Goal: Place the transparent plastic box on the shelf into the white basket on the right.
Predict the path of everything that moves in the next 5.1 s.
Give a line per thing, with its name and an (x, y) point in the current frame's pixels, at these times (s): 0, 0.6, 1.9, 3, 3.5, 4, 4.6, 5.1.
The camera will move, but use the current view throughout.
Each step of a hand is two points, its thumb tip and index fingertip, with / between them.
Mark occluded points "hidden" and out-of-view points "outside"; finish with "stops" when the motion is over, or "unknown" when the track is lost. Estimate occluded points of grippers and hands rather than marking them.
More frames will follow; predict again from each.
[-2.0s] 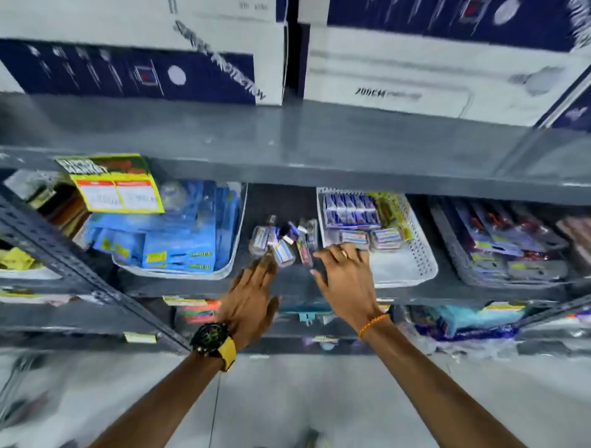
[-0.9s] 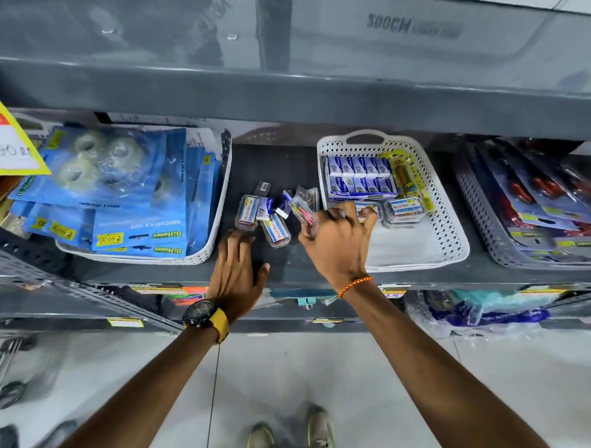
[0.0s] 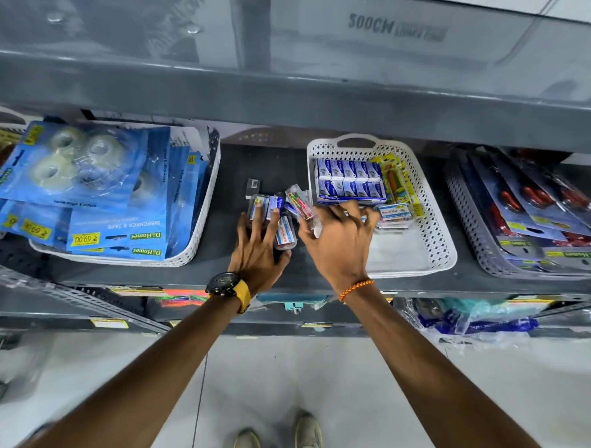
clear plastic box with label: (301, 205) (313, 203) (352, 254) hidden (352, 257) (352, 257) hidden hidden
clear plastic box with label: (258, 207) (258, 207) (258, 207) (255, 202) (310, 189) (350, 243) (358, 252) (358, 252)
left hand: (288, 252)/(274, 215) (276, 260)/(239, 219) stops
right hand: (306, 217)/(318, 215) (318, 216)/(329, 208) (368, 264)/(365, 250) (255, 225)/(260, 186) (299, 204)/(303, 178) (333, 240)/(368, 221) (325, 219)/(356, 207) (290, 251)/(279, 220)

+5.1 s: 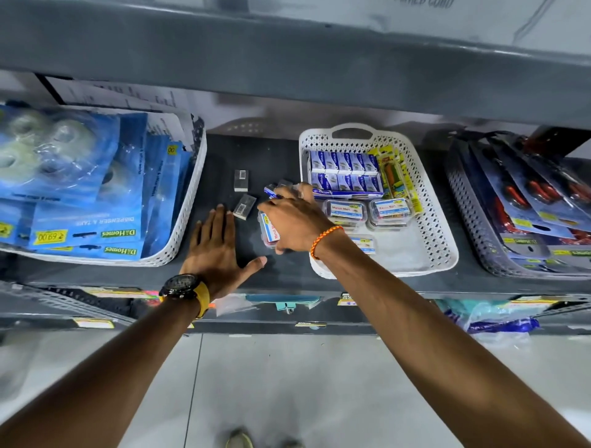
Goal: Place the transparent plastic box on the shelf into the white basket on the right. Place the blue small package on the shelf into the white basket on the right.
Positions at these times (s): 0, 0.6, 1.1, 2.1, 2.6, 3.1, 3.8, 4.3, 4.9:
clear plastic box with label: (270, 228) (316, 206) (399, 241) (399, 252) (399, 252) (399, 252) (399, 252) hidden hidden
clear plastic box with label: (299, 208) (299, 208) (299, 208) (299, 208) (295, 211) (335, 213) (397, 216) (400, 246) (397, 246)
right hand: (280, 249)/(269, 216) (304, 213)/(323, 192) (386, 238)/(413, 228) (399, 219)/(409, 210) (289, 217)/(290, 186) (277, 218)/(289, 184) (401, 246)/(391, 200) (434, 253)/(381, 210) (404, 263)/(396, 234)

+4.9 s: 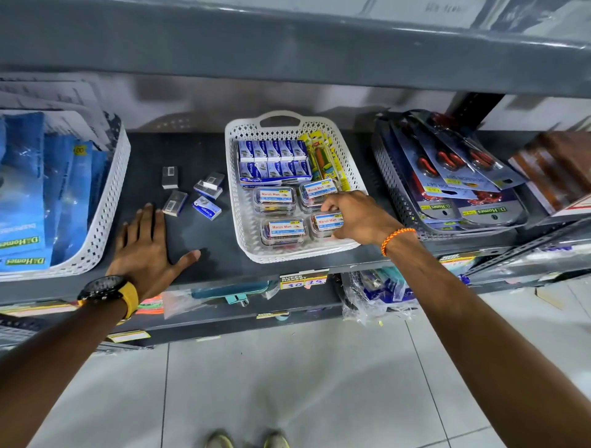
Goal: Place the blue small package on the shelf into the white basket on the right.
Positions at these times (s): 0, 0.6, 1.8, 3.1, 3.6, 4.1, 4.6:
small blue and gray eraser pack: (207, 208) (207, 208) (201, 208) (252, 159) (249, 164) (246, 169) (246, 169)
small blue and gray eraser pack: (213, 181) (213, 181) (213, 181) (213, 181) (207, 182) (252, 149) (271, 165)
right hand: (333, 239)/(324, 213) (332, 198)/(320, 180) (210, 191)/(197, 191) (260, 157)/(252, 156) (215, 180)/(209, 174) (256, 139)/(242, 138) (274, 158)/(271, 153)

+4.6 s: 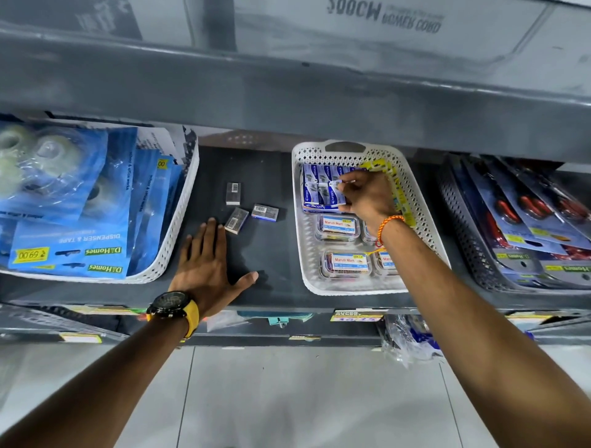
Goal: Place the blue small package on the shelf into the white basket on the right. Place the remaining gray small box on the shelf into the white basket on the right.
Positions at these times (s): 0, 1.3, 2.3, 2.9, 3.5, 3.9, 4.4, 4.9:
small blue and gray eraser pack: (265, 212) (258, 213) (357, 184) (342, 196) stops
small blue and gray eraser pack: (236, 220) (236, 220) (236, 220) (236, 220) (236, 220) (242, 220) (277, 186) (328, 195)
right hand: (341, 186)/(339, 182) (272, 217)/(268, 207) (353, 188)/(352, 172) (345, 191)/(350, 200) (257, 216)/(258, 205) (246, 233)/(246, 211) (263, 196)/(268, 181) (326, 217)/(330, 183)

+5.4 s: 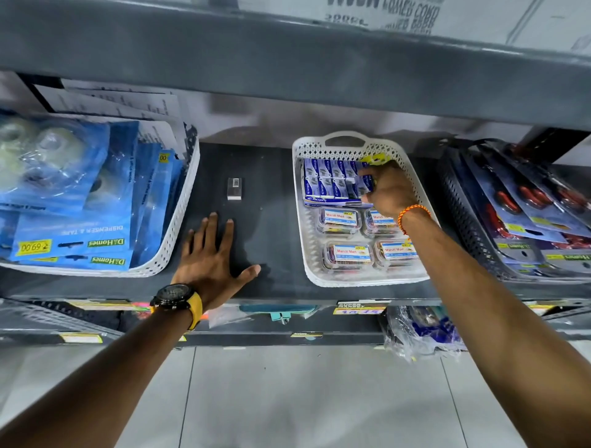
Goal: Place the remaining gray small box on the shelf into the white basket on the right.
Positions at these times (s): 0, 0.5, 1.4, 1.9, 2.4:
small blue and gray eraser pack: (235, 188) (235, 188) (268, 172) (366, 192) (371, 185)
right hand: (366, 201)/(361, 174) (301, 175)/(296, 177) (257, 191)/(261, 158) (361, 216)/(361, 177) (374, 201)/(370, 171)

